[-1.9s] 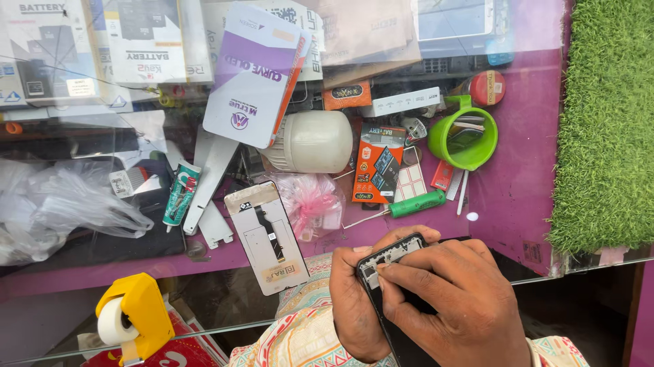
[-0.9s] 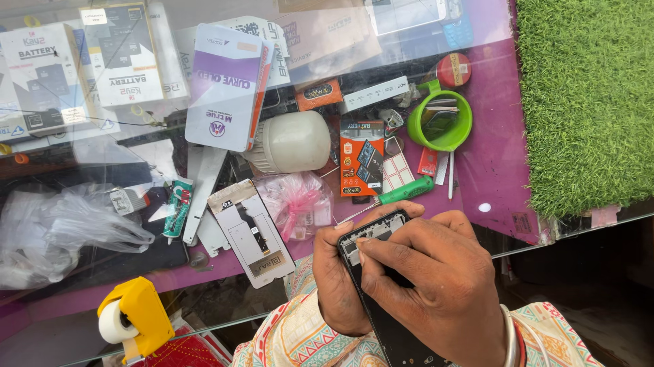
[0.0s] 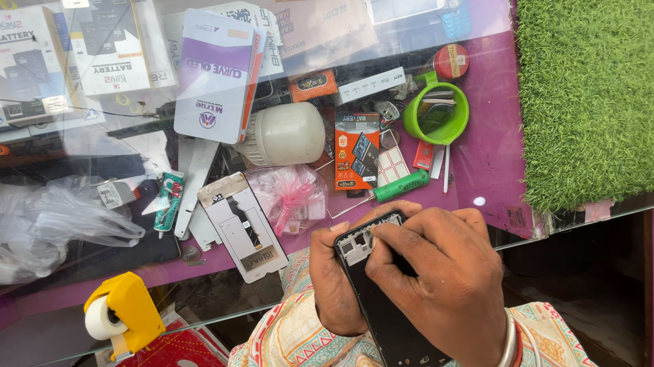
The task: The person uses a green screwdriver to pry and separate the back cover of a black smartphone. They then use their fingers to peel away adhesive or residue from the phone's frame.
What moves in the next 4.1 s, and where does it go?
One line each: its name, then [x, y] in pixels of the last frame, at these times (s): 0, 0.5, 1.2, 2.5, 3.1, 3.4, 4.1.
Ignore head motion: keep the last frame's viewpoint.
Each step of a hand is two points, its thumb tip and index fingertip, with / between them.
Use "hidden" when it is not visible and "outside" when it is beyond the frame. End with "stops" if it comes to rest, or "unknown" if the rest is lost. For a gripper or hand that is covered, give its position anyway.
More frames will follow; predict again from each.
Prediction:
thin metal pry blade: hidden [403, 219] hidden [432, 241] [438, 243] [418, 229] [416, 229]
left hand: [339, 225]/[401, 218] [330, 234]/[396, 200] [318, 248]/[392, 200] [359, 241]/[407, 210] [366, 233]/[409, 210] stops
right hand: [377, 244]/[382, 230] [396, 231]/[403, 214] [379, 245]/[392, 224] [415, 238]/[421, 225] [419, 237]/[426, 222] [417, 249]/[420, 236] [425, 255]/[429, 240]

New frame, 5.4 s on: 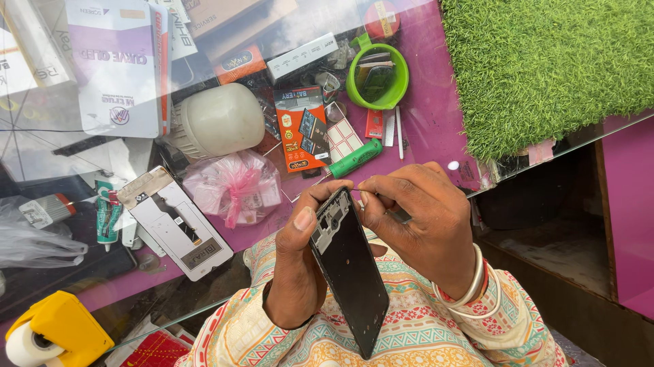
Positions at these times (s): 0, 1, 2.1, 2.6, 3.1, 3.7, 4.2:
black smartphone frame: [350, 270] [351, 269] [379, 284] [368, 284] [369, 287] [374, 291] [381, 297]
thin metal pry blade: [366, 194] hidden [425, 239] [424, 212] [411, 220] [424, 216] [428, 225]
left hand: [303, 211]/[347, 185] [303, 206]/[342, 187] [321, 195]/[400, 179] [303, 206]/[381, 182] [306, 209]/[385, 193] [312, 216]/[404, 204] [316, 222]/[415, 219]
right hand: [364, 198]/[368, 184] [402, 308]/[398, 292] [425, 249]/[416, 245] [415, 221]/[433, 205] [398, 220]/[420, 211] [417, 220]/[437, 208] [418, 236]/[437, 210]

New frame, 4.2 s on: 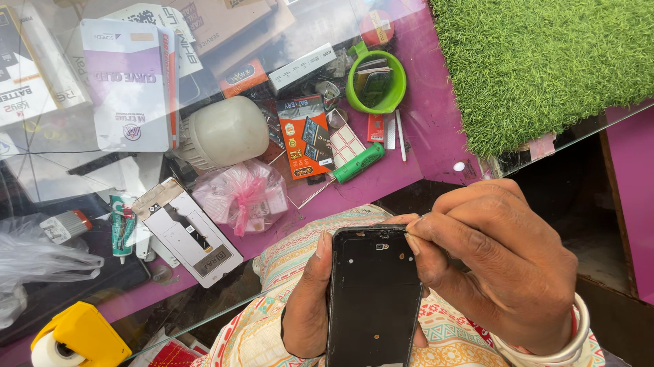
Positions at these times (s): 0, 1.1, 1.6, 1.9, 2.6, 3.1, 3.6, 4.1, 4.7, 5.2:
thin metal pry blade: [413, 230] [419, 236] [427, 238] [433, 240] [437, 251] [423, 251] [430, 247] [422, 242] [434, 246] [431, 245]
left hand: [308, 230]/[407, 223] [315, 233]/[408, 229] [314, 229]/[411, 234] [316, 230]/[414, 222] [306, 259]/[410, 230] [310, 244]/[414, 233] [312, 246]/[413, 234] [310, 236]/[416, 228] stops
right hand: [404, 241]/[420, 215] [411, 254]/[427, 225] [424, 240]/[436, 216] [425, 245]/[446, 222] [427, 252]/[436, 231] [420, 260]/[431, 235] [431, 261]/[441, 237] [420, 257]/[436, 226] [431, 255]/[444, 229] [431, 264]/[442, 235]

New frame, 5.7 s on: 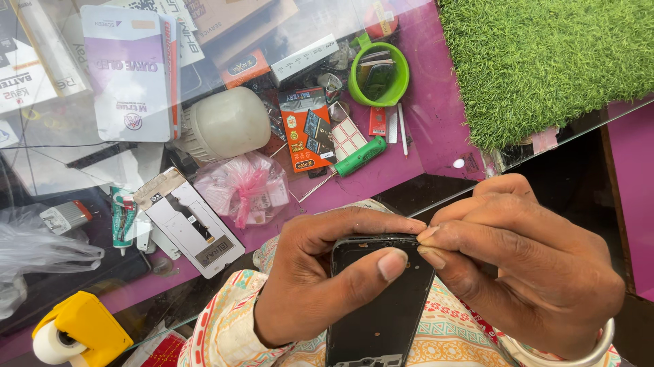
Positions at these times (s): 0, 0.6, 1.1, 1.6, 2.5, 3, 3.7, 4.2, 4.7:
black smartphone frame: [379, 305] [374, 303] [377, 298] [370, 295] [367, 296] [369, 300] [372, 304] stops
thin metal pry blade: [425, 245] [450, 259] [453, 253] [445, 227] [414, 226] [410, 231] [409, 252] [398, 250] [397, 249]
left hand: [391, 263]/[412, 234] [391, 262]/[404, 231] [366, 264]/[413, 223] [319, 224]/[397, 213] [319, 216]/[390, 208] [324, 217]/[391, 218] [330, 219]/[388, 237] [331, 221]/[388, 238] [334, 219]/[385, 244]
right hand: [425, 259]/[438, 226] [448, 270]/[461, 247] [426, 262]/[439, 235] [460, 247]/[472, 217] [421, 237]/[429, 209] [403, 243]/[424, 224] [399, 250]/[415, 233] [391, 261]/[405, 241] [397, 250]/[414, 240]

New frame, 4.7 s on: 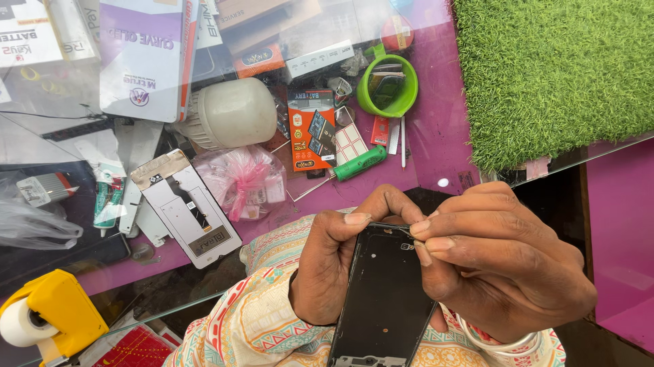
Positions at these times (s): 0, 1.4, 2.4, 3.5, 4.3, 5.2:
black smartphone frame: [387, 300] [376, 285] [380, 285] [377, 283] [379, 287] [375, 282]
thin metal pry blade: [427, 244] [452, 227] [428, 211] [430, 216] [425, 208] [414, 231]
left hand: [357, 210]/[404, 241] [326, 186]/[394, 198] [334, 204]/[405, 197] [335, 207]/[399, 195] [339, 208]/[410, 198] [335, 210]/[394, 193]
right hand: [424, 245]/[448, 236] [461, 246]/[483, 229] [426, 218]/[447, 204] [447, 230]/[464, 220] [430, 216]/[449, 202] [412, 237]/[432, 227]

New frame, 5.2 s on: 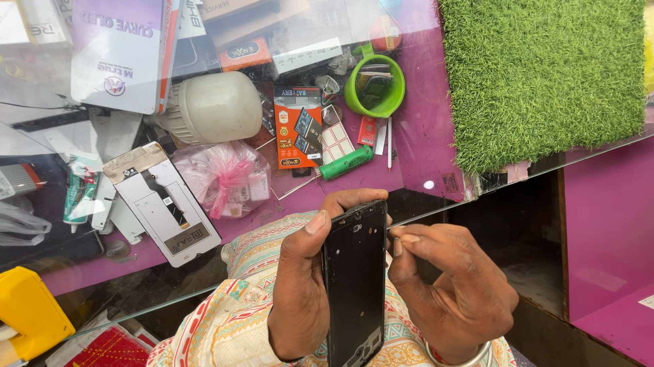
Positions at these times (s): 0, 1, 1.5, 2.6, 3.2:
black smartphone frame: [356, 287] [337, 272] [317, 246] [308, 255] [335, 321]
thin metal pry blade: [395, 236] [384, 277] [383, 282] [459, 254] hidden
left hand: [316, 213]/[377, 196] [272, 193]/[327, 159] [229, 189]/[286, 137] [240, 210]/[300, 169] [324, 286]/[383, 267]
right hand: [394, 241]/[414, 232] [387, 285]/[400, 280] [387, 288]/[399, 284] [473, 258]/[479, 252] [390, 239]/[389, 233]

